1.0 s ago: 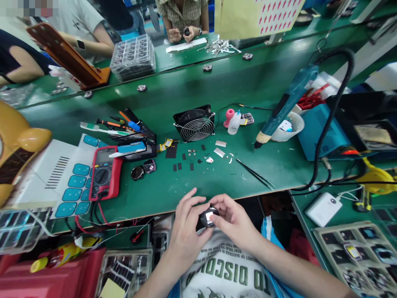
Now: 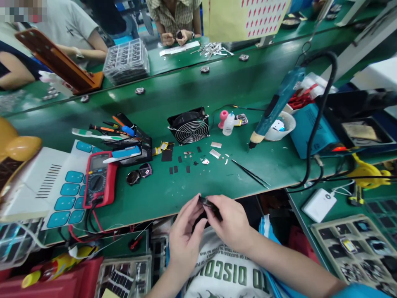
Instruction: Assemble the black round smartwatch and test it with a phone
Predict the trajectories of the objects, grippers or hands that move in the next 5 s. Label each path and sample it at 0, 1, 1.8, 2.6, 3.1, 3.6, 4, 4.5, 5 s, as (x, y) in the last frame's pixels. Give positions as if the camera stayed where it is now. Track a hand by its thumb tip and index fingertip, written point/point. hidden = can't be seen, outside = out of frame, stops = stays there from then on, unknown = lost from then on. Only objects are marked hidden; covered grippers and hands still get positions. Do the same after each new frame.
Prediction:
black round smartwatch: (210, 207) (205, 239) (206, 247) (207, 246) (207, 237) (207, 233) (208, 234) (207, 263) (192, 285)
left hand: (203, 217)/(198, 197) (191, 237)/(203, 222) (188, 249)/(210, 232) (196, 262)/(205, 231) (201, 244)/(210, 227) (199, 238)/(210, 223) (207, 237)/(207, 238) (196, 253)/(208, 248) unknown
right hand: (208, 208)/(203, 203) (208, 250)/(196, 226) (208, 264)/(199, 233) (212, 264)/(202, 232) (211, 245)/(204, 230) (215, 242)/(211, 233) (213, 239)/(212, 239) (214, 271)/(206, 260) outside/(189, 281)

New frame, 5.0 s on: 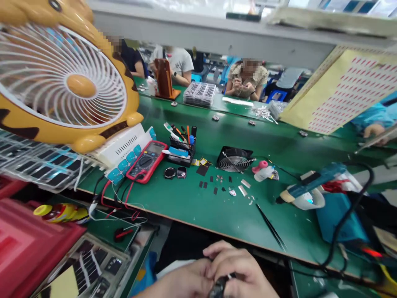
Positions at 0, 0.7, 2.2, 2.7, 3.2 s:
black round smartwatch: (220, 287) (218, 241) hidden hidden (258, 231)
right hand: outside/(213, 284) (223, 243)/(228, 256) unknown

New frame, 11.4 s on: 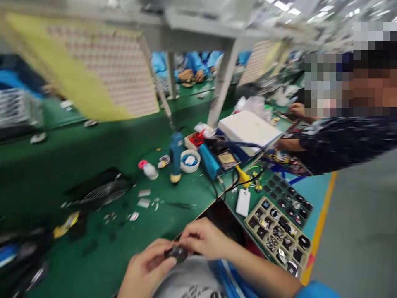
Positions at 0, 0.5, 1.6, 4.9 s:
black round smartwatch: (177, 253) (151, 271) (160, 293) hidden
left hand: (180, 265)/(176, 262) (144, 275)/(152, 262) outside/(160, 285) unknown
right hand: (173, 247)/(179, 252) (165, 274)/(163, 255) (169, 265)/(173, 268) unknown

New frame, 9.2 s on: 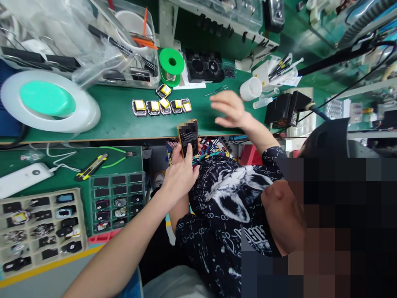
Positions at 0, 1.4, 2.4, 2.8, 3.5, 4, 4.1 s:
left hand: (195, 167)/(187, 146) (195, 162)/(192, 140) (182, 155)/(183, 138) (159, 135)/(157, 140) (150, 127)/(143, 137) stops

